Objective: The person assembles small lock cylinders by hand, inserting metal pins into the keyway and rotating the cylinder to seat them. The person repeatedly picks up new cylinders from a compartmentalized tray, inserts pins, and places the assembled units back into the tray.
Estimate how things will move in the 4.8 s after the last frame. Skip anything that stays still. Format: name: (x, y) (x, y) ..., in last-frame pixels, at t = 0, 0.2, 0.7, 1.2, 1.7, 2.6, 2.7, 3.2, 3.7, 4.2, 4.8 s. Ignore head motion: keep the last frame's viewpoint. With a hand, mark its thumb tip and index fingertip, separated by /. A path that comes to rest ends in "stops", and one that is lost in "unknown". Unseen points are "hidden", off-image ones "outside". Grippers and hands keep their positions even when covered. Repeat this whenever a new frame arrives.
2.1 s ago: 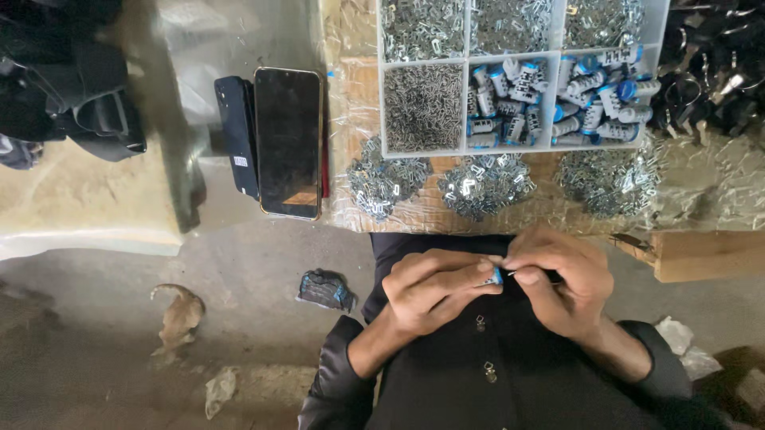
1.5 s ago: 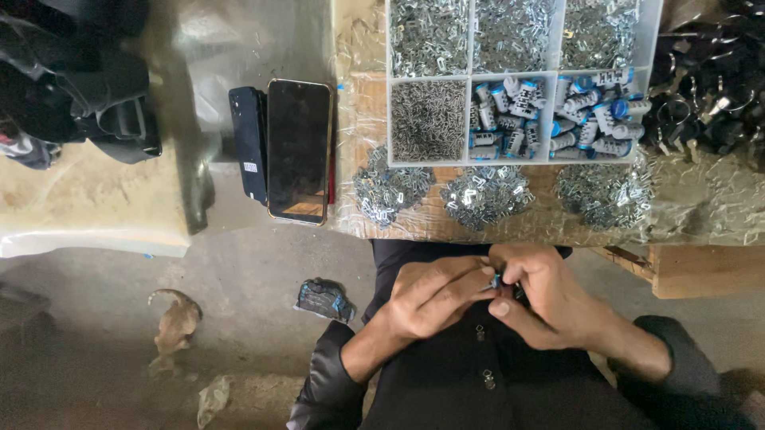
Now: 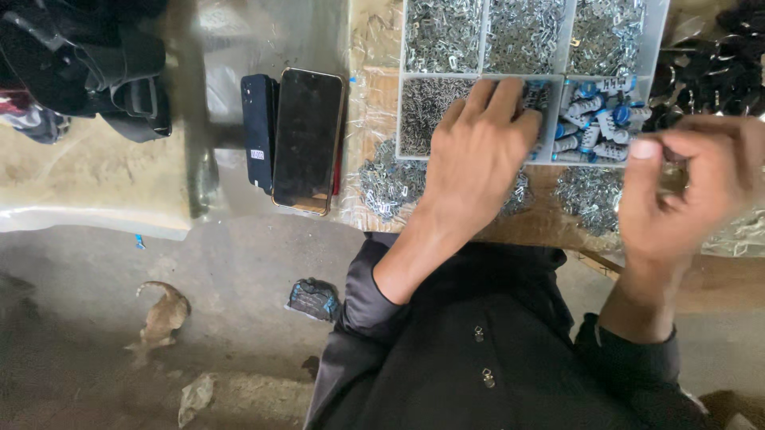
grey lock cylinder with blue cap: hidden hidden (367, 142) (406, 173) (392, 217) (356, 258) (354, 262) (354, 277) (350, 289) (349, 297) (344, 304)
left hand: (521, 137)/(520, 129) (482, 118)/(470, 102) (363, 150)/(357, 125) (394, 179)/(394, 149) (386, 221)/(388, 196) (349, 262)/(351, 235) (346, 266)/(348, 239) (342, 277)/(346, 255) (341, 292)/(342, 267) (340, 297)/(343, 277) (338, 303)/(339, 283)
right hand: (645, 143)/(659, 142) (524, 114)/(543, 103) (441, 132)/(462, 135) (426, 170)/(439, 172) (404, 209)/(415, 211) (362, 258)/(374, 261) (359, 264)/(371, 269) (360, 268)/(378, 276) (355, 290)/(360, 291) (350, 301)/(362, 299) (349, 297)/(364, 300)

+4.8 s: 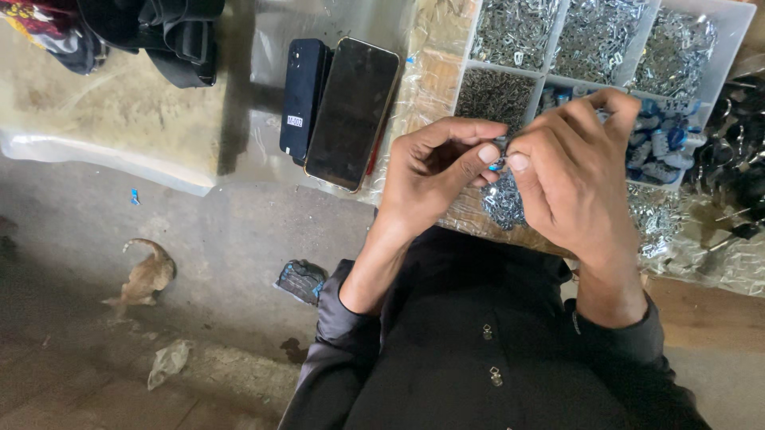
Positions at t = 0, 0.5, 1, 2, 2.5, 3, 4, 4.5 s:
grey lock cylinder with blue cap: (498, 154) (500, 151) (494, 152) (491, 86) (485, 66) (482, 34) (513, 185) (491, 202)
black-headed key with ring: hidden hidden hidden hidden hidden hidden (669, 229) (677, 244)
left hand: (492, 152)/(499, 127) (491, 149)/(498, 128) (482, 154)/(489, 136) (484, 92)/(487, 64) (475, 71)/(481, 46) (468, 33)/(472, 12) (509, 184)/(505, 168) (486, 204)/(484, 186)
right hand: (508, 146)/(520, 156) (504, 149)/(522, 150) (489, 156)/(512, 153) (510, 72)/(520, 77) (517, 44)/(529, 26) outside (682, 234)/(697, 234) (705, 244)/(713, 235)

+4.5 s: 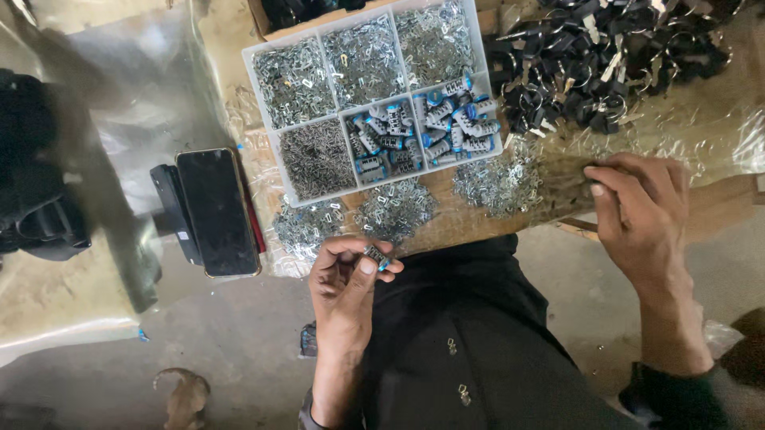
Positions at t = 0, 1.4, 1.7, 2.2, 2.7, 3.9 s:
grey lock cylinder with blue cap: (377, 257) (406, 301) (407, 316) (361, 302) (375, 303) (355, 301)
black-headed key with ring: (593, 183) (564, 194) stops
left hand: (371, 263)/(365, 245) (399, 308)/(400, 287) (404, 325)/(408, 307) (360, 309)/(358, 291) (371, 312)/(372, 293) (353, 307)/(356, 290)
right hand: (597, 186)/(597, 177) (405, 303)/(412, 302) (410, 327)/(418, 311) (405, 277)/(397, 271) (375, 306)/(392, 315) (356, 307)/(361, 313)

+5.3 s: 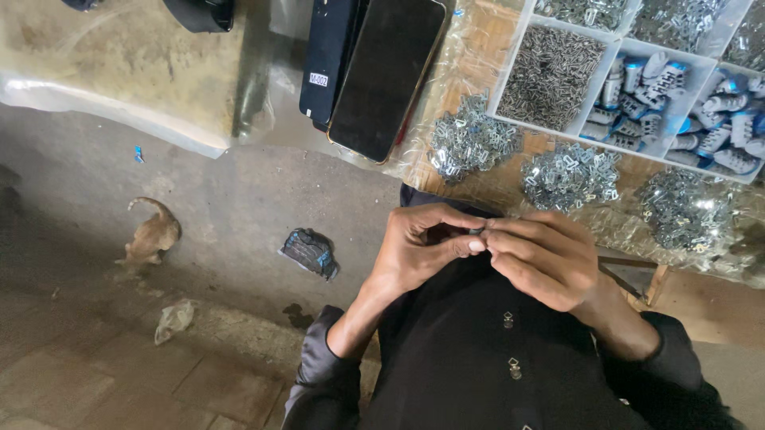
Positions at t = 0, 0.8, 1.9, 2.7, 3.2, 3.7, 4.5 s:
grey lock cylinder with blue cap: (478, 234) (461, 225) (488, 232) (458, 223) (500, 241) (555, 299) (584, 255)
black-headed key with ring: outside outside outside outside outside outside (755, 295)
left hand: (477, 242)/(481, 225) (458, 223)/(462, 206) (479, 234)/(486, 213) (455, 225)/(456, 203) (492, 243)/(499, 220) (549, 305)/(562, 287) (579, 266)/(596, 246)
right hand: (485, 252)/(497, 253) (476, 220)/(500, 181) (496, 231)/(501, 226) (492, 224)/(496, 211) (511, 244)/(518, 243) (577, 310)/(584, 279) outside

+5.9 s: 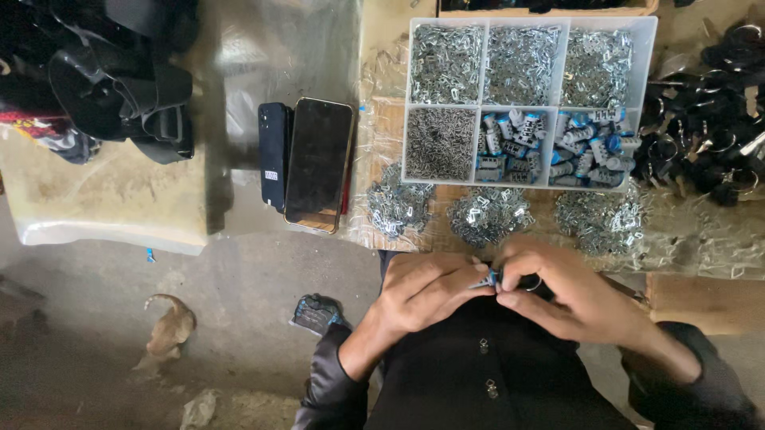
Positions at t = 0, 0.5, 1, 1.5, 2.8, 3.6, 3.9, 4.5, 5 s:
grey lock cylinder with blue cap: hidden hidden hidden hidden (421, 173) (425, 181) (425, 185) (423, 192) (416, 186)
left hand: (491, 294)/(481, 269) (458, 268)/(451, 249) (493, 188)/(493, 169) (483, 167)/(483, 153) (414, 179)/(414, 152) (418, 186)/(417, 158) (417, 191)/(418, 162) (416, 196)/(417, 170) (410, 193)/(411, 169)
right hand: (503, 305)/(504, 278) (633, 52)/(651, 25) (695, 199)/(725, 191) (614, 168)/(621, 154) (433, 164)/(441, 169) (439, 168)/(443, 176) (433, 181)/(442, 181) (432, 188)/(439, 190) (420, 184)/(432, 185)

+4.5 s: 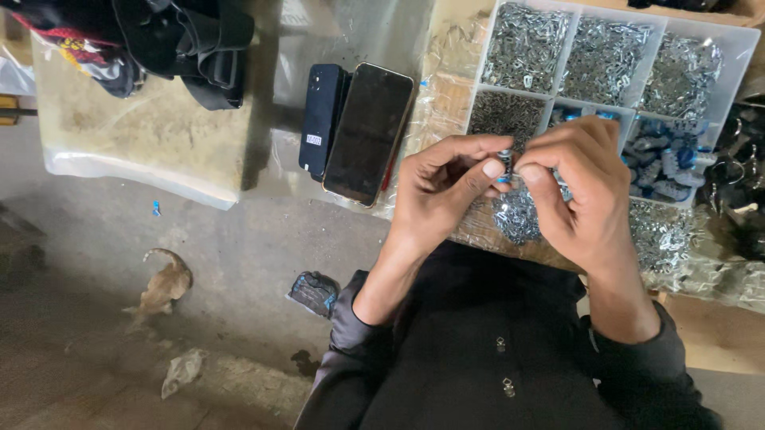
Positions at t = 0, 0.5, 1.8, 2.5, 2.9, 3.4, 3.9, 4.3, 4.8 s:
grey lock cylinder with blue cap: (504, 166) (498, 158) (470, 146) (493, 152) (501, 165) stops
left hand: (496, 169)/(502, 141) (491, 164)/(496, 138) (464, 149)/(464, 126) (483, 160)/(485, 132) (492, 171)/(495, 144) (492, 175)/(494, 149) (495, 177)/(498, 156) (492, 174)/(494, 147) (491, 173)/(494, 147)
right hand: (521, 161)/(527, 164) (504, 156)/(517, 158) (500, 123)/(526, 135) (516, 140)/(520, 146) (519, 147)/(527, 156) (515, 152)/(528, 162) (511, 153)/(529, 165) (507, 156)/(529, 167) (513, 157)/(533, 170)

